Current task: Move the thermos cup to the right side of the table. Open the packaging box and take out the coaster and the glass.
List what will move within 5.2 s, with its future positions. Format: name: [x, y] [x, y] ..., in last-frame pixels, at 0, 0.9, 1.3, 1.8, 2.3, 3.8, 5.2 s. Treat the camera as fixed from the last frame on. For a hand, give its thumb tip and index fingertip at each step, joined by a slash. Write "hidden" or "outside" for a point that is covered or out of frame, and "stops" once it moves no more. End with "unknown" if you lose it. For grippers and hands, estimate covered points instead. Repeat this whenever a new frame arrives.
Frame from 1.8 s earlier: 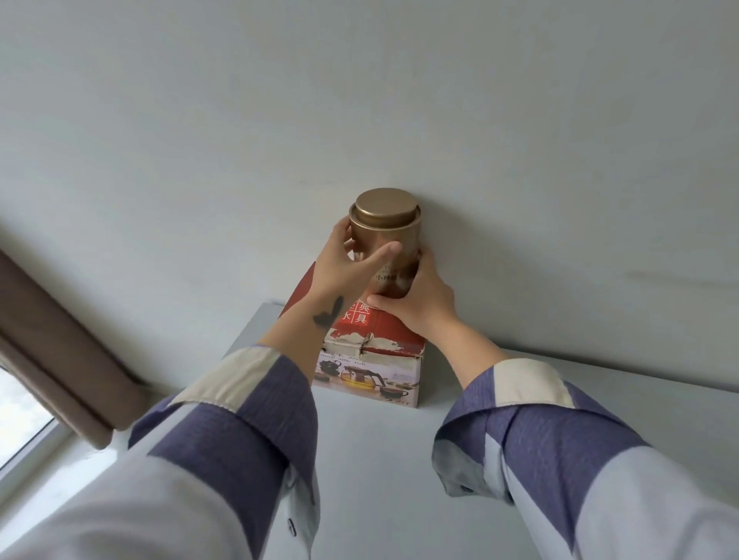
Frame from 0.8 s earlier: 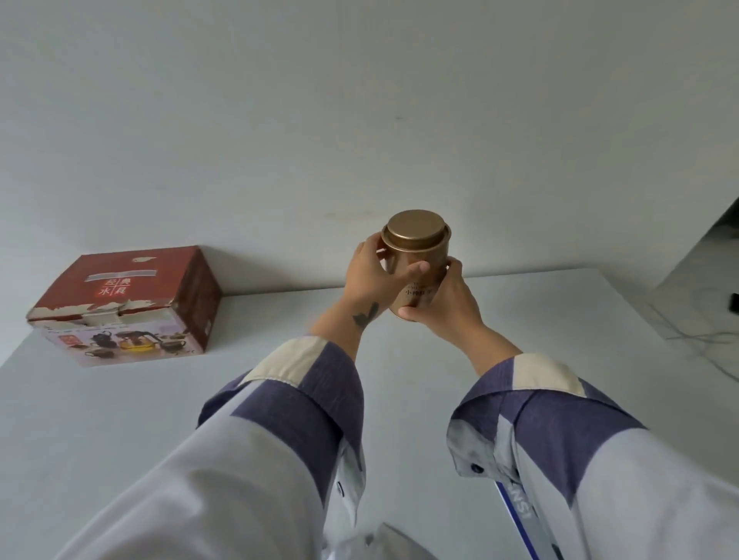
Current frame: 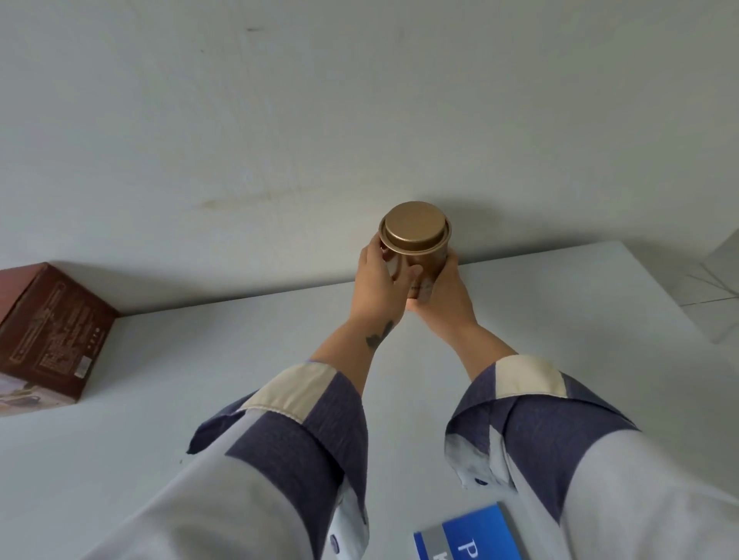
gold metal thermos canister: [415, 247] [431, 258] stops
red cardboard tea set box: [48, 337] [48, 337] [48, 337] [27, 337] [12, 353] outside outside
left hand: [415, 267]/[388, 231] outside outside outside outside outside outside
right hand: [398, 299]/[435, 250] [133, 419]/[209, 334] outside outside/[16, 313] outside outside outside

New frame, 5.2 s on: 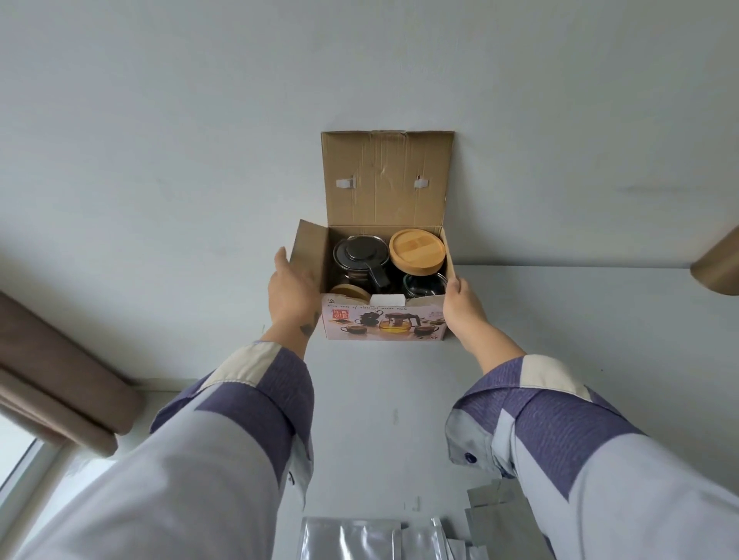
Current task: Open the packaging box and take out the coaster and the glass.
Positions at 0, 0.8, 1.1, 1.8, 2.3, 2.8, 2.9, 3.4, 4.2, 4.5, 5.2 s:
round bamboo coaster: [417, 251] [412, 246] [410, 246] [505, 255] [658, 297] [656, 280] [651, 275] stops
left hand: [300, 268]/[279, 248] [395, 304]/[321, 248] [394, 302]/[319, 246] [413, 282]/[388, 235] [613, 351]/[593, 318] [626, 367]/[593, 337] [626, 366]/[593, 337] [624, 368]/[593, 340] [475, 304]/[485, 278] [343, 287]/[334, 265] [322, 284]/[319, 274]
right hand: [457, 276]/[451, 278] [396, 265]/[418, 236] [395, 269]/[412, 239] [485, 268]/[509, 241] [649, 313]/[662, 284] [643, 291]/[660, 275] [638, 286]/[656, 272] [632, 285]/[650, 266] [528, 300]/[519, 282] [414, 272]/[397, 268] [354, 284]/[350, 276]

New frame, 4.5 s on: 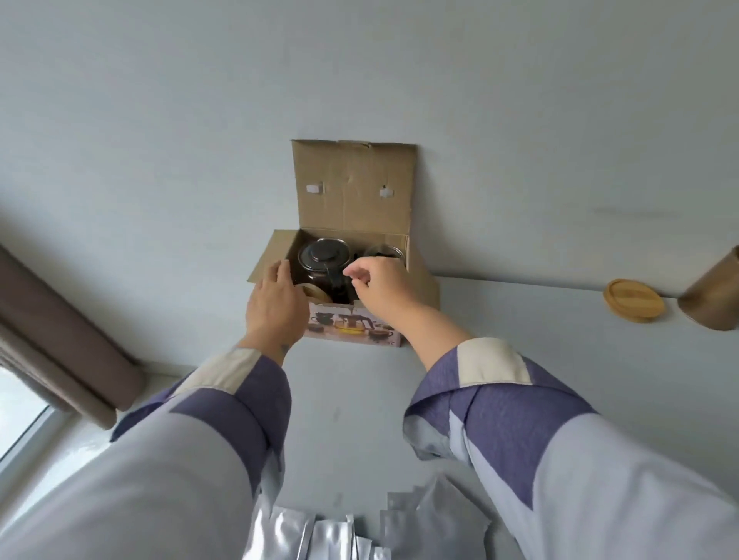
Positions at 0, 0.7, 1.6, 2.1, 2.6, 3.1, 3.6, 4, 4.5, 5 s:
round bamboo coaster: [312, 293] [299, 290] [296, 285] [339, 253] [507, 316] [571, 309] [557, 293] stops
left hand: [293, 286]/[290, 264] [279, 282]/[281, 272] [275, 280]/[281, 268] [317, 263]/[316, 238] [471, 299]/[489, 277] [488, 353]/[478, 333] [481, 362]/[476, 342] [483, 362]/[477, 342] [481, 364]/[475, 344] [470, 356]/[472, 343]
right hand: [358, 276]/[345, 271] [309, 284]/[308, 276] [305, 293]/[303, 286] [352, 251]/[346, 229] [480, 295]/[488, 309] [550, 314]/[572, 307] [534, 300]/[561, 291] [551, 321]/[589, 301] [558, 313]/[569, 303] [543, 336]/[547, 314]

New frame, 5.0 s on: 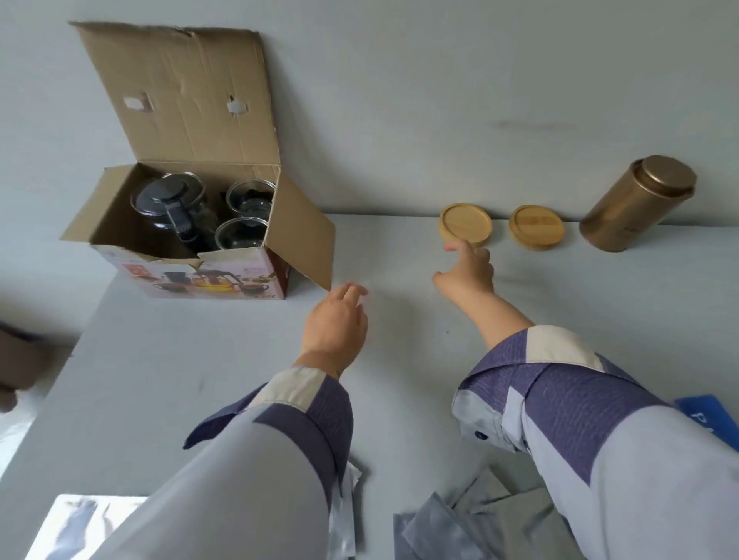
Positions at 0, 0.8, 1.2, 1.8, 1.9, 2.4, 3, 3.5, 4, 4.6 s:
glass cup with black handle: [241, 233] [241, 233] [233, 229] [303, 202] [331, 219] [468, 300] [497, 304] stops
left hand: [358, 301]/[364, 286] [163, 243]/[106, 207] [164, 241]/[103, 206] [165, 243]/[107, 207] [161, 242]/[113, 202] [364, 333]/[362, 286] [384, 361]/[371, 321] [345, 338]/[344, 306] [167, 219]/[140, 185] [171, 234]/[129, 190]
right hand: [440, 271]/[447, 247] [204, 254]/[264, 224] [210, 256]/[264, 228] [268, 202]/[333, 176] [296, 216]/[356, 198] [437, 301]/[487, 284] [464, 316]/[516, 295] [448, 273]/[471, 242] [217, 217]/[230, 208] [239, 243]/[255, 238]

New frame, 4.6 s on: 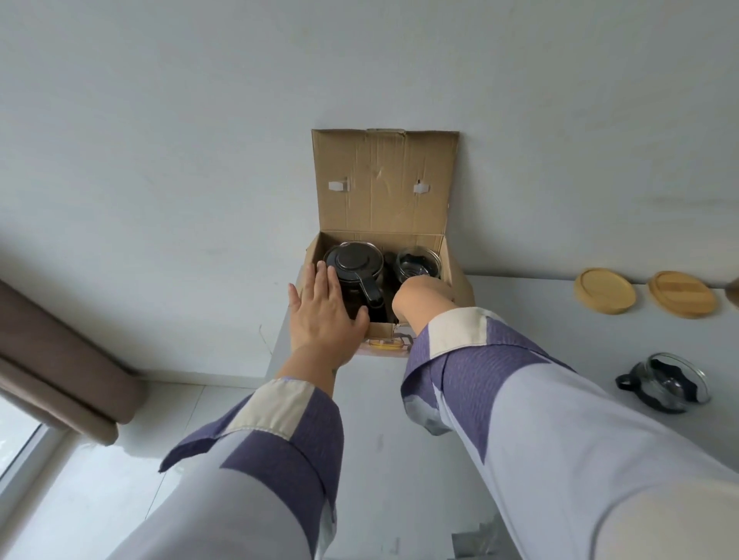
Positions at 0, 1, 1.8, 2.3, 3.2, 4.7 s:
glass cup with black handle: hidden [481, 274] [699, 450] [708, 458] [729, 457] [729, 457]
glass cup with black handle: [417, 264] [417, 264] [417, 264] [417, 264] [417, 264] [496, 267]
left hand: [362, 301]/[326, 261] [362, 302]/[326, 264] [560, 458]/[528, 402] [556, 460]/[522, 406] [424, 301]/[432, 285] [378, 274]/[354, 240]
right hand: [414, 309]/[419, 303] [450, 285]/[477, 262] [669, 453]/[707, 429] [675, 463]/[716, 438] [498, 317]/[498, 297] [473, 291]/[511, 244]

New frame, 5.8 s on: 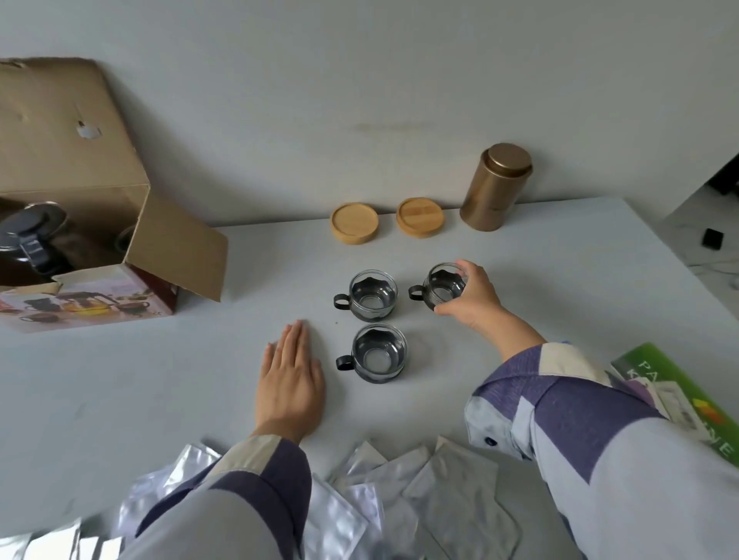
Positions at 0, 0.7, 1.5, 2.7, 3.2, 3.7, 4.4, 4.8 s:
glass cup with black handle: [125, 240] [125, 240] [125, 240] [107, 229] [73, 193] [47, 210] [242, 246] [423, 308]
left hand: [315, 357]/[302, 323] [316, 355]/[303, 321] [14, 232]/outside [16, 239]/outside [8, 241]/outside [13, 243]/outside [147, 272]/[140, 230] [305, 360]/[294, 325]
right hand: [433, 310]/[457, 263] [432, 289]/[462, 232] [86, 237]/[107, 209] [106, 244]/[141, 202] [38, 210]/[112, 168] [15, 209]/[40, 202] [210, 270]/[263, 217] [391, 331]/[441, 288]

